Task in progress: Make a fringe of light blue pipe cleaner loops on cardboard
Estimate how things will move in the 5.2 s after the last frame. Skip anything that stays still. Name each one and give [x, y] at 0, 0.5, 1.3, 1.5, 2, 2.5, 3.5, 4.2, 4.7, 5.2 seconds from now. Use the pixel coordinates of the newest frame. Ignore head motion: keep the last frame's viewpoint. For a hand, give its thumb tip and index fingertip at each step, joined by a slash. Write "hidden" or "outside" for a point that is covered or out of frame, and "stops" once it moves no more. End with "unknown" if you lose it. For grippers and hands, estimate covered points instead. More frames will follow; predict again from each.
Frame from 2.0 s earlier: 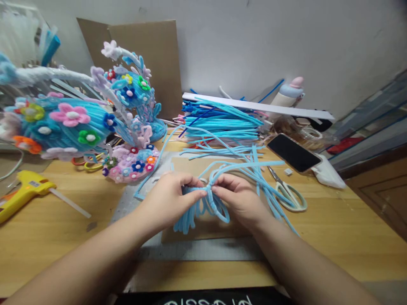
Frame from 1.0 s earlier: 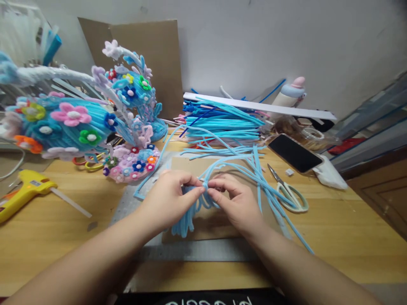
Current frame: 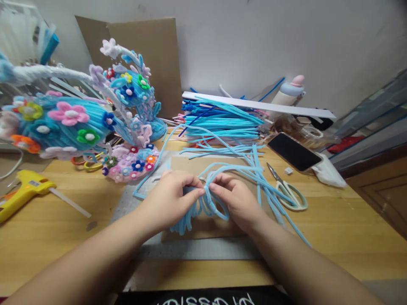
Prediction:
light blue pipe cleaner loop fringe: [197, 206] [204, 206] [205, 208] [206, 206] [205, 205] [205, 206] [202, 208] [198, 210] [201, 210] [201, 212]
left hand: [205, 191]/[203, 195] [202, 194]/[201, 196] [208, 196]/[203, 197] [207, 194]/[204, 195] [204, 195]/[204, 196] [203, 198]/[203, 199] [203, 193]/[201, 195] [202, 192]/[201, 196] [207, 194]/[206, 197] [206, 200]/[204, 204]
right hand: [209, 185]/[209, 186] [209, 191]/[210, 197] [209, 193]/[211, 198] [208, 194]/[208, 194] [209, 194]/[209, 194] [206, 199]/[203, 198] [204, 195]/[205, 196] [204, 197]/[206, 199] [208, 190]/[210, 189] [210, 192]/[209, 191]

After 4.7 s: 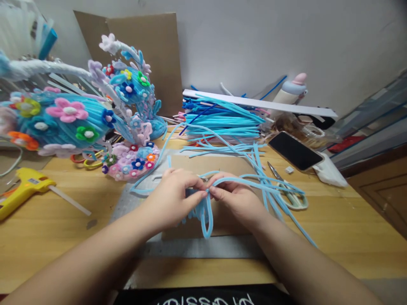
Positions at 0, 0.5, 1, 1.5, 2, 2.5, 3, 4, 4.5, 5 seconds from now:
light blue pipe cleaner loop fringe: [202, 208] [201, 211] [202, 204] [201, 202] [202, 201] [201, 200] [202, 206] [202, 200] [204, 201] [206, 206]
left hand: [207, 193]/[206, 196] [206, 198]/[204, 203] [203, 193]/[201, 198] [200, 193]/[198, 198] [200, 190]/[197, 194] [200, 187]/[197, 191] [203, 193]/[205, 194] [204, 187]/[202, 190] [206, 189]/[205, 192] [206, 191]/[206, 194]
right hand: [209, 188]/[210, 187] [210, 191]/[210, 190] [207, 183]/[218, 196] [213, 189]/[202, 184] [215, 188]/[206, 183] [206, 190]/[207, 190] [205, 183]/[207, 191] [206, 187]/[210, 188] [210, 186]/[207, 188] [210, 192]/[209, 198]

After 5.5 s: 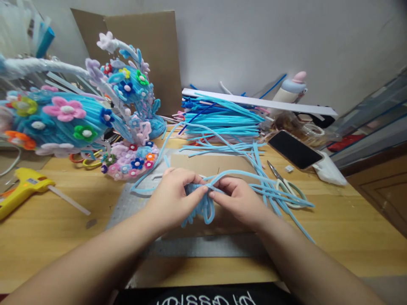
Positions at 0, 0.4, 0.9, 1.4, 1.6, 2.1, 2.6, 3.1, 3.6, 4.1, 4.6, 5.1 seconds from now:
light blue pipe cleaner loop fringe: [202, 206] [199, 203] [197, 205] [200, 199] [202, 197] [198, 195] [201, 198] [203, 196] [198, 202] [181, 189] stops
left hand: [206, 188]/[205, 189] [204, 189]/[205, 190] [207, 186]/[210, 188] [204, 189]/[204, 190] [206, 186]/[204, 186] [201, 183]/[200, 184] [203, 185]/[203, 186] [204, 186]/[204, 188] [203, 183]/[202, 184] [190, 165]/[186, 167] stops
right hand: [207, 193]/[204, 191] [203, 193]/[200, 193] [216, 179]/[215, 183] [216, 181]/[216, 181] [217, 179]/[216, 182] [234, 164]/[231, 169] [209, 187]/[208, 189] [207, 185]/[206, 191] [207, 184]/[209, 188] [203, 196]/[202, 190] [206, 193]/[206, 197] [205, 193]/[205, 199]

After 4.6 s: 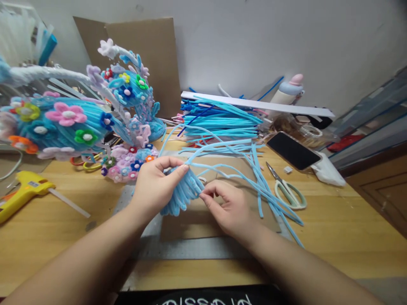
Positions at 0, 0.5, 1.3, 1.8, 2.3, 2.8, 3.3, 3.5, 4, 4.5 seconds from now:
light blue pipe cleaner loop fringe: [183, 191] [182, 192] [188, 193] [196, 206] [196, 207] [196, 206] [194, 207] [194, 206] [194, 205] [197, 218]
left hand: [189, 167]/[185, 168] [189, 168]/[187, 169] [195, 173]/[192, 176] [206, 189]/[203, 191] [206, 189]/[203, 192] [206, 188]/[204, 190] [202, 185]/[202, 189] [204, 187]/[204, 188] [203, 189]/[200, 190] [205, 210]/[206, 211]
right hand: [205, 195]/[205, 199] [204, 195]/[204, 201] [211, 196]/[212, 184] [208, 190]/[208, 193] [207, 192]/[209, 191] [210, 194]/[207, 198] [204, 193]/[204, 191] [205, 190]/[205, 190] [204, 190]/[204, 194] [206, 204]/[213, 209]

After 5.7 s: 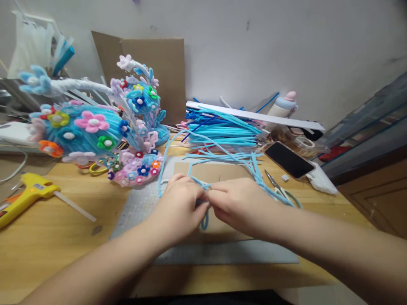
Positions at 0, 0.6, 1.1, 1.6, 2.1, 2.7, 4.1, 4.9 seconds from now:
light blue pipe cleaner loop fringe: [203, 209] [200, 189] [205, 188] [208, 190] [207, 194] [206, 206] [217, 203] [202, 200]
left hand: [206, 202]/[205, 207] [201, 187]/[201, 193] [204, 187]/[201, 193] [206, 190]/[202, 196] [207, 193]/[204, 198] [210, 193]/[208, 197] [209, 184]/[205, 162] [206, 174]/[201, 189]
right hand: [217, 204]/[213, 208] [218, 193]/[209, 187] [212, 182]/[209, 165] [217, 181]/[215, 190] [209, 193]/[214, 195] [210, 193]/[212, 192] [232, 180]/[229, 178] [231, 204]/[222, 175]

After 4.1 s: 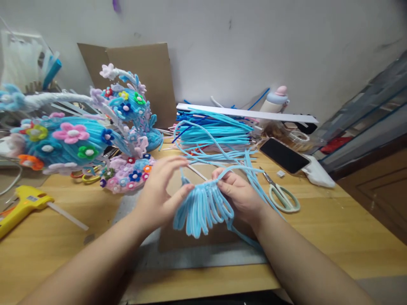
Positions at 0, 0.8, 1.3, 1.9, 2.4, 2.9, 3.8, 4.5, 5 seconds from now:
light blue pipe cleaner loop fringe: [203, 206] [187, 204] [187, 195] [197, 197] [195, 191] [195, 192] [192, 193] [194, 198] [192, 197]
left hand: [194, 187]/[189, 165] [189, 178]/[187, 193] [185, 170]/[184, 179] [194, 177]/[194, 187] [190, 179]/[189, 184] [193, 177]/[192, 180] [190, 176]/[187, 180] [193, 178]/[190, 181] [189, 176]/[187, 179]
right hand: [216, 183]/[215, 180] [218, 207]/[206, 178] [218, 185]/[212, 179] [214, 189]/[215, 190] [211, 193]/[209, 192] [210, 193]/[209, 193] [215, 190]/[214, 187] [216, 193]/[212, 192] [208, 196]/[208, 200]

